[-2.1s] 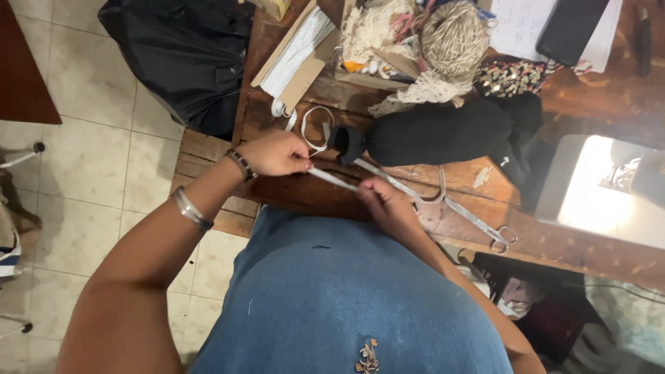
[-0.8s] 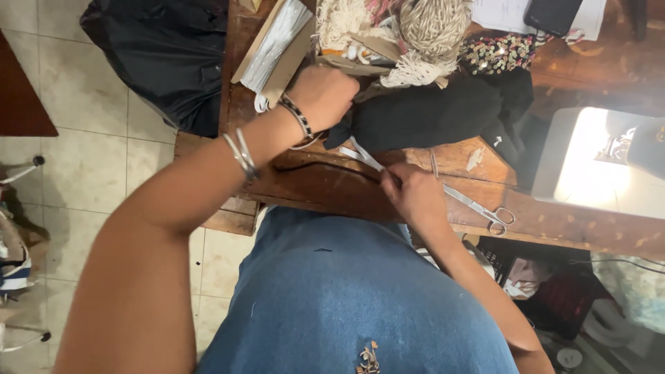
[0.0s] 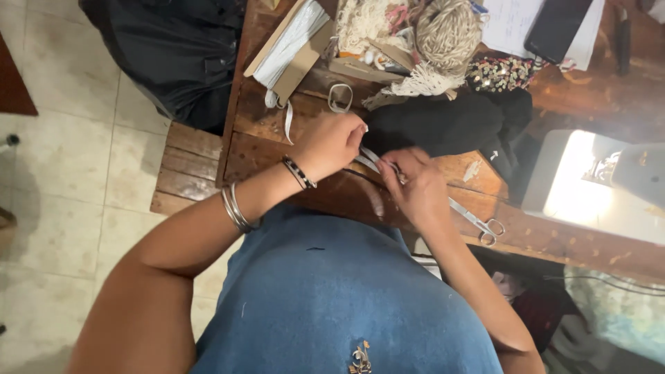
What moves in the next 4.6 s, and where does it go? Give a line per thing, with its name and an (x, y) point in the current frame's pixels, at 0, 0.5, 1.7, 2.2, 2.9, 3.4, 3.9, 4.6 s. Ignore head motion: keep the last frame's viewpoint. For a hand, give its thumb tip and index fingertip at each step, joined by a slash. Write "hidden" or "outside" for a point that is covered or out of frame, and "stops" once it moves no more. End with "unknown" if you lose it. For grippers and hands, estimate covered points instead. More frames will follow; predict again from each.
white elastic strip: (371, 156) (376, 137) (376, 146) (376, 147) (368, 139) (367, 141) (371, 151) (361, 136)
stuffed black fabric roll: (431, 125) (431, 125) (431, 125) (431, 125) (431, 125) (431, 125) (431, 125) (446, 143)
left hand: (362, 131)/(361, 138) (369, 153)/(372, 143) (372, 151)/(372, 143) (371, 148)/(378, 142) (378, 165)/(376, 162) (375, 178)/(374, 177) (358, 167)/(356, 160) (370, 169)/(362, 155)
right hand: (379, 165)/(382, 162) (370, 146)/(375, 144) (375, 141)/(372, 142) (375, 160)/(371, 147) (367, 109)/(370, 108) (365, 105)/(371, 104) (380, 123)/(374, 102) (367, 136)/(370, 131)

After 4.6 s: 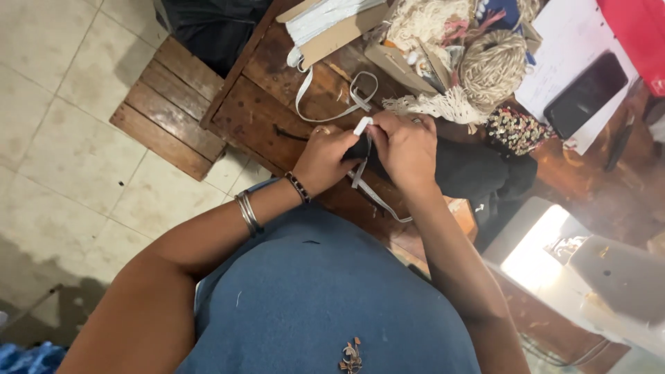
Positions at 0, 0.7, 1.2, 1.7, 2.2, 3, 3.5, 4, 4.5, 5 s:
white elastic strip: (364, 127) (358, 162) (362, 156) (368, 158) (370, 155) (372, 150) (365, 160) (371, 155) (384, 138) (378, 140)
stuffed black fabric roll: (442, 166) (442, 158) (442, 158) (442, 158) (456, 181) (412, 184) (407, 191) (404, 191) (401, 198) (399, 191)
left hand: (359, 163)/(357, 146) (367, 142)/(364, 139) (364, 132)/(363, 128) (364, 132)/(361, 125) (371, 168)/(394, 157) (354, 173)/(346, 169) (370, 150)/(382, 125) (370, 145)/(362, 139) (368, 138)/(362, 128) (362, 135)/(361, 129)
right hand: (370, 129)/(375, 125) (353, 170)/(354, 170) (364, 182)/(365, 179) (364, 190)/(373, 181) (409, 207)/(418, 184) (393, 213)/(428, 163) (395, 138)/(396, 132) (371, 145)/(377, 142) (374, 150)/(381, 149) (388, 130)/(390, 133)

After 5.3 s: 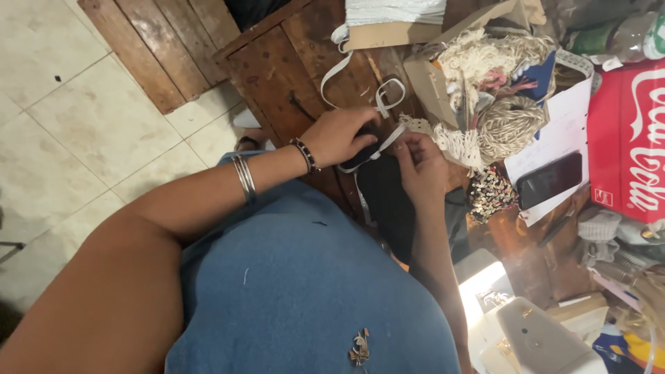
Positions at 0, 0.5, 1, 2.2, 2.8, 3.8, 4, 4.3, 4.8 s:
white elastic strip: (382, 148) (374, 157) (362, 165) (365, 163) (375, 202) (382, 202) (386, 201) (377, 212) (378, 213)
stuffed black fabric roll: (391, 203) (388, 202) (387, 202) (389, 206) (399, 225) (404, 232) (402, 231) (398, 220) (401, 233)
left hand: (375, 137)/(377, 119) (347, 178)/(337, 172) (353, 179)/(343, 176) (353, 170)/(367, 145) (368, 200)/(353, 195) (373, 210)/(355, 206) (372, 210)/(357, 204) (375, 209)/(371, 202) (380, 213)/(374, 207)
right hand: (397, 143)/(399, 140) (397, 162)/(405, 150) (360, 183)/(369, 161) (371, 155)/(373, 159) (372, 215)/(377, 215) (386, 194)/(388, 188) (393, 196)/(398, 194) (378, 229)/(379, 228) (381, 215)/(386, 199)

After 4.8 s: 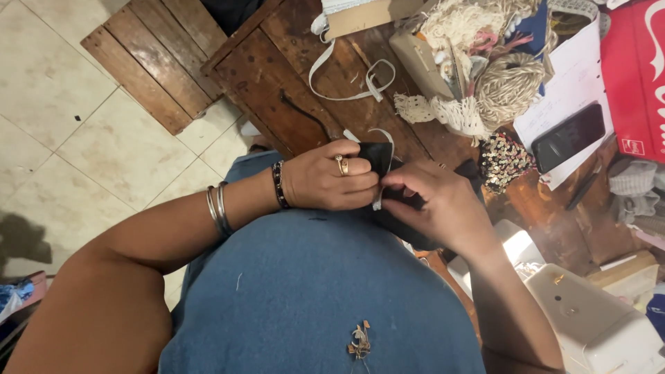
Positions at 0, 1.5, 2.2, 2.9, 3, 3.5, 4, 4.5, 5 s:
white elastic strip: (378, 197) (398, 193) (396, 168) (408, 210) (409, 215) (415, 236) (412, 232) (414, 233) (420, 232)
stuffed black fabric roll: (403, 213) (407, 214) (408, 199) (407, 185) (409, 185) (406, 174) (410, 176) (408, 177) (414, 180)
left hand: (377, 195)/(373, 191) (382, 195)/(373, 193) (376, 180)/(374, 183) (359, 162)/(365, 148) (361, 157)/(368, 138) (351, 96)/(344, 93) (372, 139)/(372, 132) (354, 154)/(358, 136) (354, 140)/(380, 95)
right hand: (382, 198)/(384, 182) (387, 195)/(398, 183) (414, 195)/(417, 164) (561, 255)/(585, 215) (494, 237)/(525, 213) (406, 205)/(438, 181) (403, 204)/(436, 179) (404, 204)/(436, 179) (419, 215)/(449, 187)

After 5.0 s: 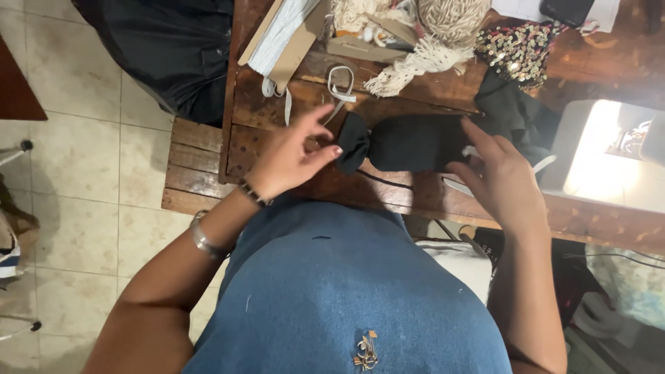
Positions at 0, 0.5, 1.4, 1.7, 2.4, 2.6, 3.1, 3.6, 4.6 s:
white elastic strip: (459, 187) (417, 184) (335, 189) (331, 173) (357, 137) (365, 126) (369, 167) (375, 162) (373, 125)
stuffed black fabric roll: (424, 143) (428, 140) (428, 140) (430, 140) (446, 141) (436, 145) (426, 146) stops
left hand: (342, 155)/(337, 105) (360, 162)/(374, 171) (308, 197)/(308, 186) (317, 184)/(318, 178) (344, 147)/(346, 140) (367, 118)/(360, 123) (379, 118)/(361, 122) (373, 108)/(358, 117) (360, 125)/(365, 116)
right hand: (449, 171)/(460, 128) (490, 191)/(488, 149) (359, 198)/(358, 189) (350, 177)/(350, 158) (385, 166)/(390, 161) (369, 179)/(370, 169) (370, 192)/(382, 177) (393, 178)/(392, 192) (380, 115)/(374, 111)

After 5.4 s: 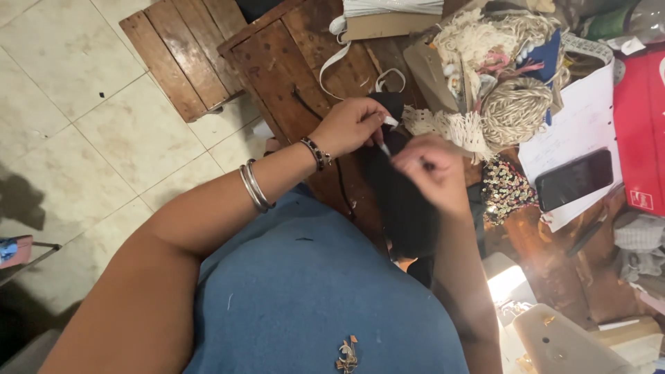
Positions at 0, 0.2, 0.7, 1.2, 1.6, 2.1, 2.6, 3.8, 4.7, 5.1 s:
white elastic strip: (384, 143) (373, 158) (385, 149) (381, 127) (376, 129) (372, 138) (373, 138) (373, 132) (378, 135) (368, 134)
stuffed black fabric roll: (400, 192) (400, 192) (400, 192) (400, 192) (400, 192) (400, 192) (400, 192) (400, 192) (382, 183) (388, 182)
left hand: (384, 117)/(389, 123) (388, 112)/(392, 122) (383, 122)/(388, 132) (379, 138)/(382, 134) (373, 136)/(369, 126) (366, 135)/(367, 140) (362, 145)/(363, 136) (346, 145)/(353, 137) (366, 130)/(363, 130) (356, 146)/(357, 144)
right hand: (396, 155)/(393, 156) (375, 179)/(372, 175) (374, 155)/(372, 150) (398, 128)/(405, 103) (378, 142)/(381, 135) (378, 138)/(379, 133) (385, 136)/(388, 135) (399, 133)/(392, 113) (386, 138)/(388, 138) (402, 131)/(390, 127)

